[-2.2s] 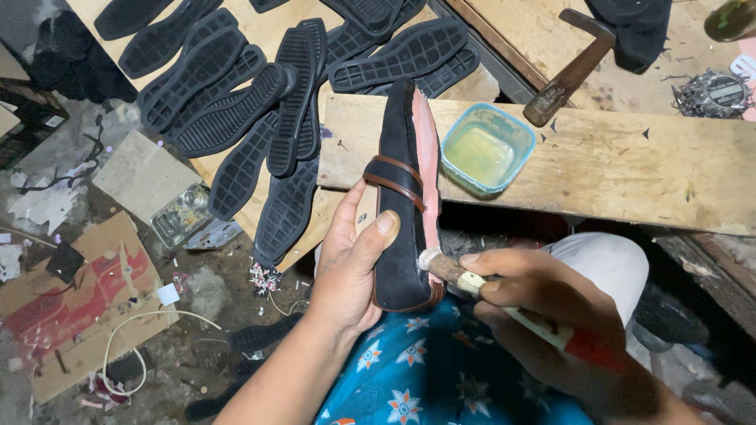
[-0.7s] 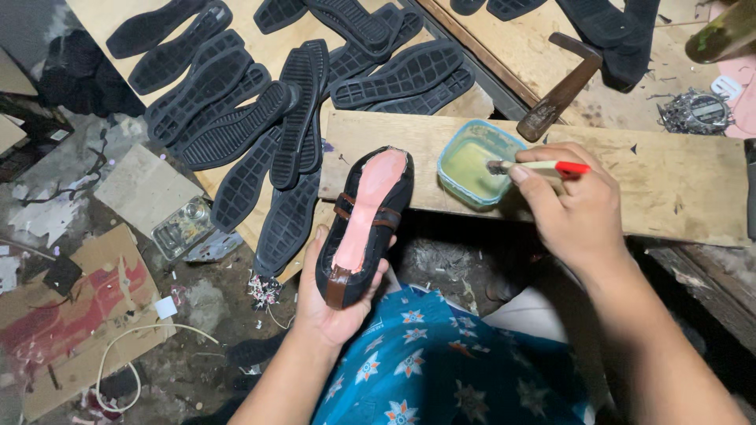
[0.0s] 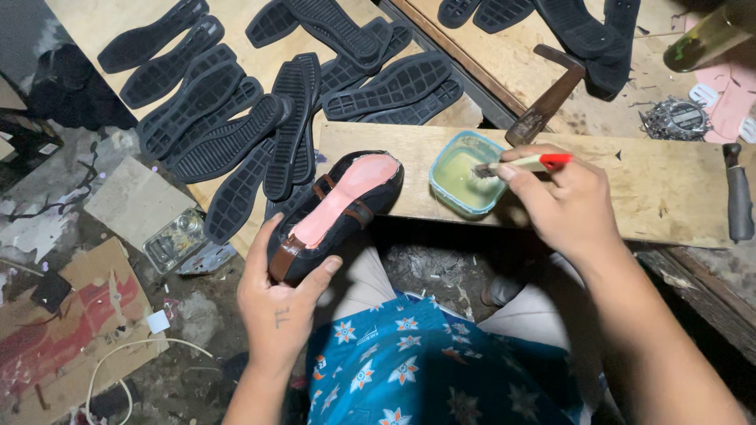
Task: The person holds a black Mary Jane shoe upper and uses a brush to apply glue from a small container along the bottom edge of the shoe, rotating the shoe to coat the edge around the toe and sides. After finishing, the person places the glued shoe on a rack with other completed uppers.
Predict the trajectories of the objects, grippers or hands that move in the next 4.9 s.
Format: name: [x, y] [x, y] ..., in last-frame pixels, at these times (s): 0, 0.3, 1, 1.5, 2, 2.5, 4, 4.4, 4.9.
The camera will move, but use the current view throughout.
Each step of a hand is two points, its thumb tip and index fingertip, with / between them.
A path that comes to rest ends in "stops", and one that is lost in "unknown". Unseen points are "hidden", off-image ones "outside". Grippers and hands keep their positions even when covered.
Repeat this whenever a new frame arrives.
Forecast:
black shoe upper with brown strap and pink insole: [337, 213] [329, 217] [349, 255] [350, 271] [349, 284] [329, 338] [355, 323] [358, 318] [362, 316]
glue brush with red-tipped cream handle: [523, 164] [573, 189] [497, 315] [504, 306] [502, 359] [510, 368] [497, 336] [492, 319] [494, 318]
left hand: [333, 264]/[280, 219] [329, 263]/[277, 217] [377, 315]/[322, 282] [383, 335]/[326, 299] [381, 352]/[323, 299] [372, 397]/[307, 301] [385, 369]/[353, 275] [385, 364]/[354, 272] [380, 350]/[363, 267]
right hand: [509, 173]/[508, 162] [553, 190]/[543, 186] [455, 319]/[463, 285] [459, 320]/[458, 289] [453, 362]/[451, 331] [456, 368]/[456, 339] [452, 341]/[447, 319] [449, 328]/[441, 305] [451, 326]/[447, 301]

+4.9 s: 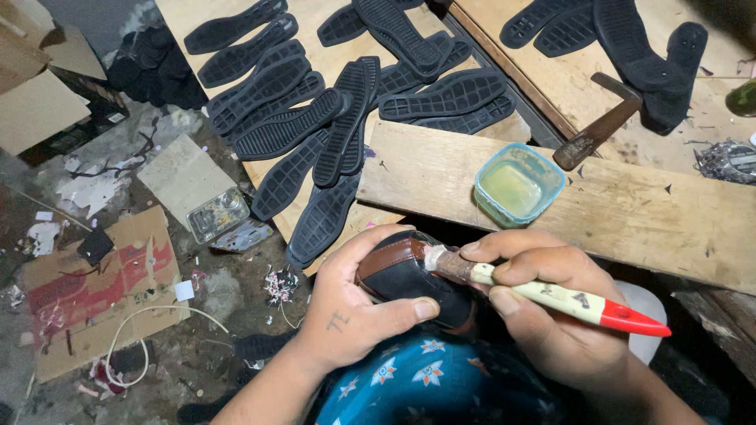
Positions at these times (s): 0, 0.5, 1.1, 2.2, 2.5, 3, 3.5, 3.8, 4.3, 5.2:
black shoe upper with brown strap and pink insole: [416, 281] [420, 280] [451, 300] [456, 310] [455, 310] [454, 303] [445, 291] [416, 277] [369, 202] [382, 235]
glue brush with red-tipped cream handle: [546, 294] [538, 291] [535, 258] [530, 253] [532, 255] [543, 260] [540, 251] [561, 245] [536, 194] [437, 207]
left hand: [430, 312]/[420, 240] [431, 304]/[420, 237] [417, 277]/[414, 229] [411, 272]/[416, 232] [407, 270]/[415, 230] [406, 269]/[406, 225] [418, 295]/[411, 222] [384, 283]/[369, 214] [367, 236]/[309, 192] [383, 295]/[344, 243]
right hand: [502, 298]/[503, 272] [499, 298]/[499, 272] [503, 271]/[500, 246] [504, 270]/[495, 250] [507, 269]/[500, 253] [516, 280]/[511, 263] [516, 270]/[510, 246] [537, 263]/[532, 248] [523, 195]/[516, 186] [442, 205]/[437, 198]

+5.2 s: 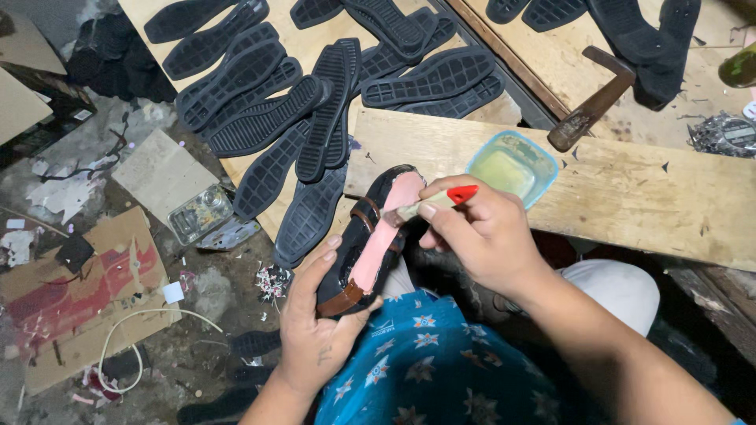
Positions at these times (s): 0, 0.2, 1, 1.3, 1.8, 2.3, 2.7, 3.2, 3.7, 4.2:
black shoe upper with brown strap and pink insole: [372, 240] [376, 240] [380, 235] [397, 234] [435, 264] [438, 243] [411, 205] [500, 192] [667, 158] outside
glue brush with red-tipped cream handle: [430, 205] [455, 170] [458, 261] [475, 326] [566, 209] [628, 299] [643, 208] [690, 218] stops
left hand: [377, 302]/[332, 252] [379, 304]/[332, 256] [381, 311]/[320, 266] [397, 321]/[329, 276] [423, 350]/[365, 312] [420, 333]/[346, 271] [319, 251]/[333, 199] [444, 236]/[409, 186] [576, 239]/[564, 174] outside
right hand: [435, 203]/[429, 196] [450, 172]/[449, 171] [451, 255]/[445, 234] [467, 311]/[470, 296] [557, 222]/[571, 205] [641, 303]/[637, 282] [667, 194]/[687, 187] [600, 267]/[618, 222] [634, 314]/[682, 230] outside

